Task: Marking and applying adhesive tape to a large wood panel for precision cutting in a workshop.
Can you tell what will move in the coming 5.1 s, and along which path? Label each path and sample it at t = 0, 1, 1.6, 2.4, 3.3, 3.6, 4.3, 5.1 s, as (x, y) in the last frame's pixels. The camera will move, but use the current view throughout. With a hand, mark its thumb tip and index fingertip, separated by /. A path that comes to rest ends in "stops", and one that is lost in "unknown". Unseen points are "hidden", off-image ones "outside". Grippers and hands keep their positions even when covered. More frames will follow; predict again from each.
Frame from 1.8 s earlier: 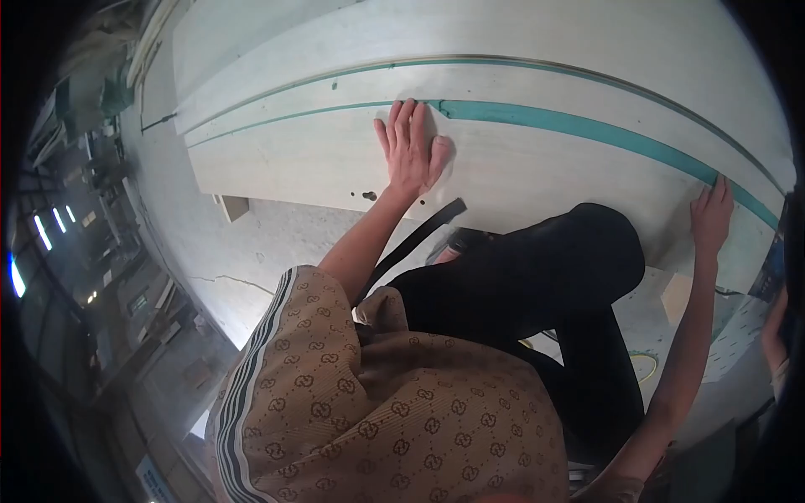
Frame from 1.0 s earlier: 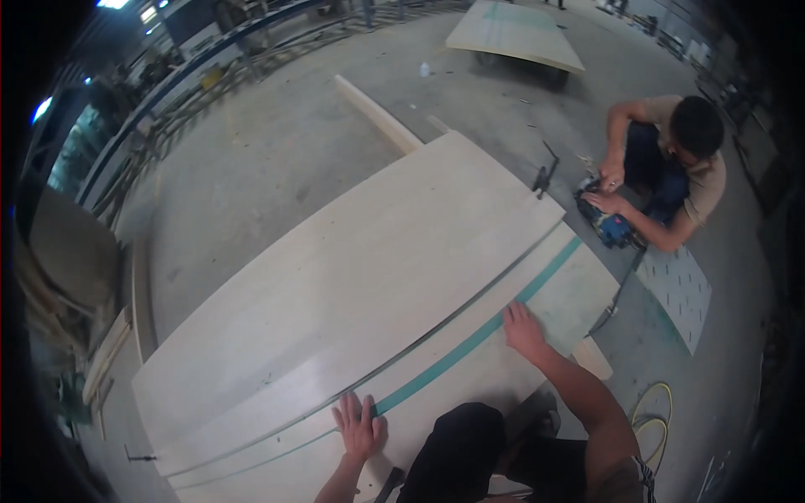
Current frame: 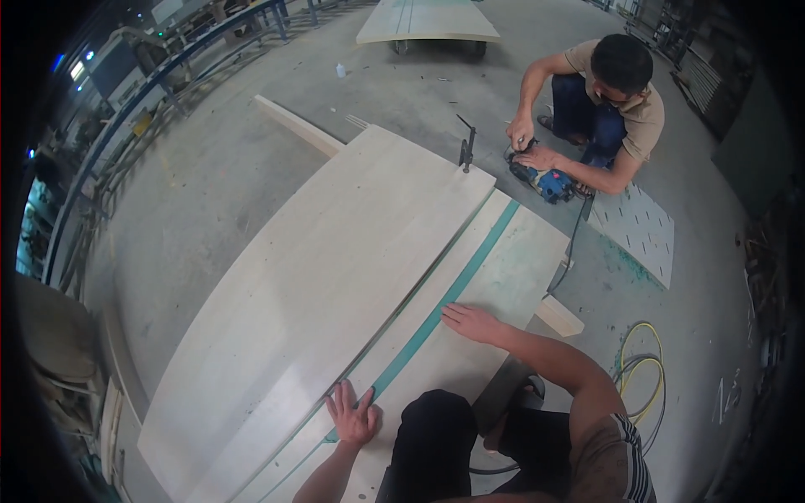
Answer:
right hand: (457, 326)/(444, 314) (451, 308)/(448, 304) (459, 300)/(458, 296) (460, 303)/(458, 298) (490, 270)/(487, 247) (469, 285)/(471, 260) (442, 331)/(438, 310) (416, 323)/(409, 310)

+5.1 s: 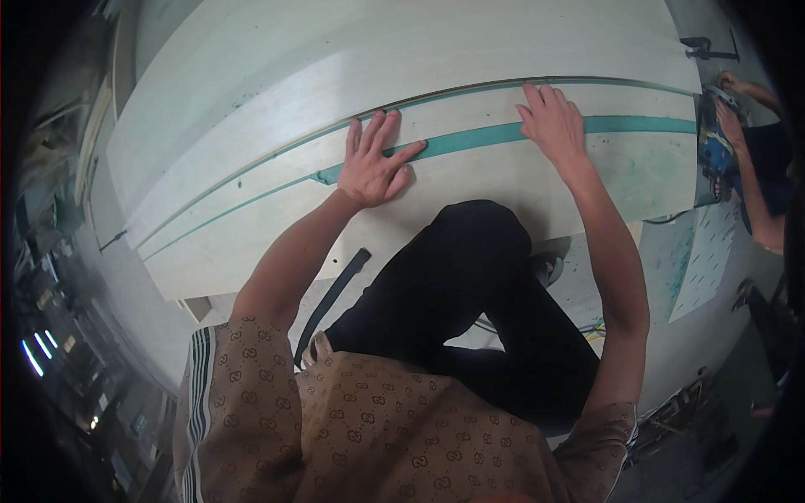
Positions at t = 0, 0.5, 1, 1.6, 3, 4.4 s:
left hand: (405, 168)/(421, 142) (411, 169)/(427, 144) (416, 165)/(433, 141) (323, 214)/(310, 186) (325, 195)/(320, 171) (325, 202)/(320, 176)
right hand: (522, 110)/(529, 92) (492, 121)/(493, 92) (546, 106)/(551, 81) (563, 102)/(567, 78) (531, 111)/(544, 89) (528, 177)/(527, 157)

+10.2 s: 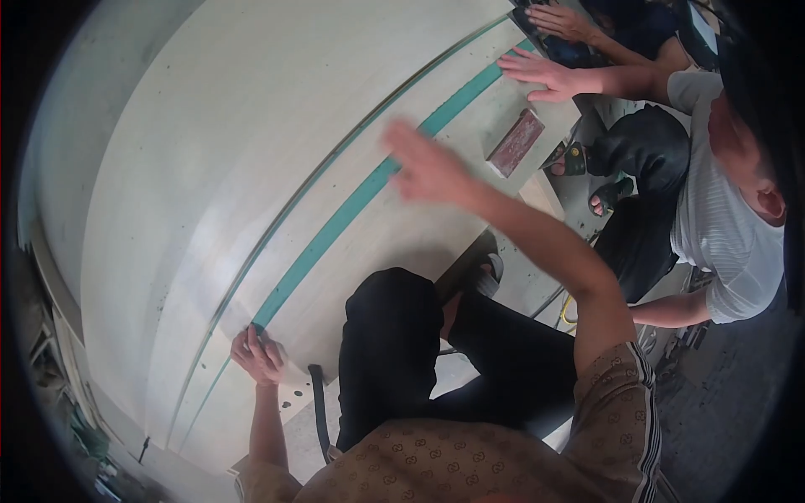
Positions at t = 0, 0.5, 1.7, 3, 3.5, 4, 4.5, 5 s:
left hand: (267, 340)/(250, 323) (267, 339)/(250, 322) (266, 336)/(248, 318) (314, 273)/(311, 242) stops
right hand: (408, 161)/(407, 120) (444, 141)/(460, 100) (451, 212)/(445, 196) (460, 232)/(458, 230) (430, 239)/(437, 234) stops

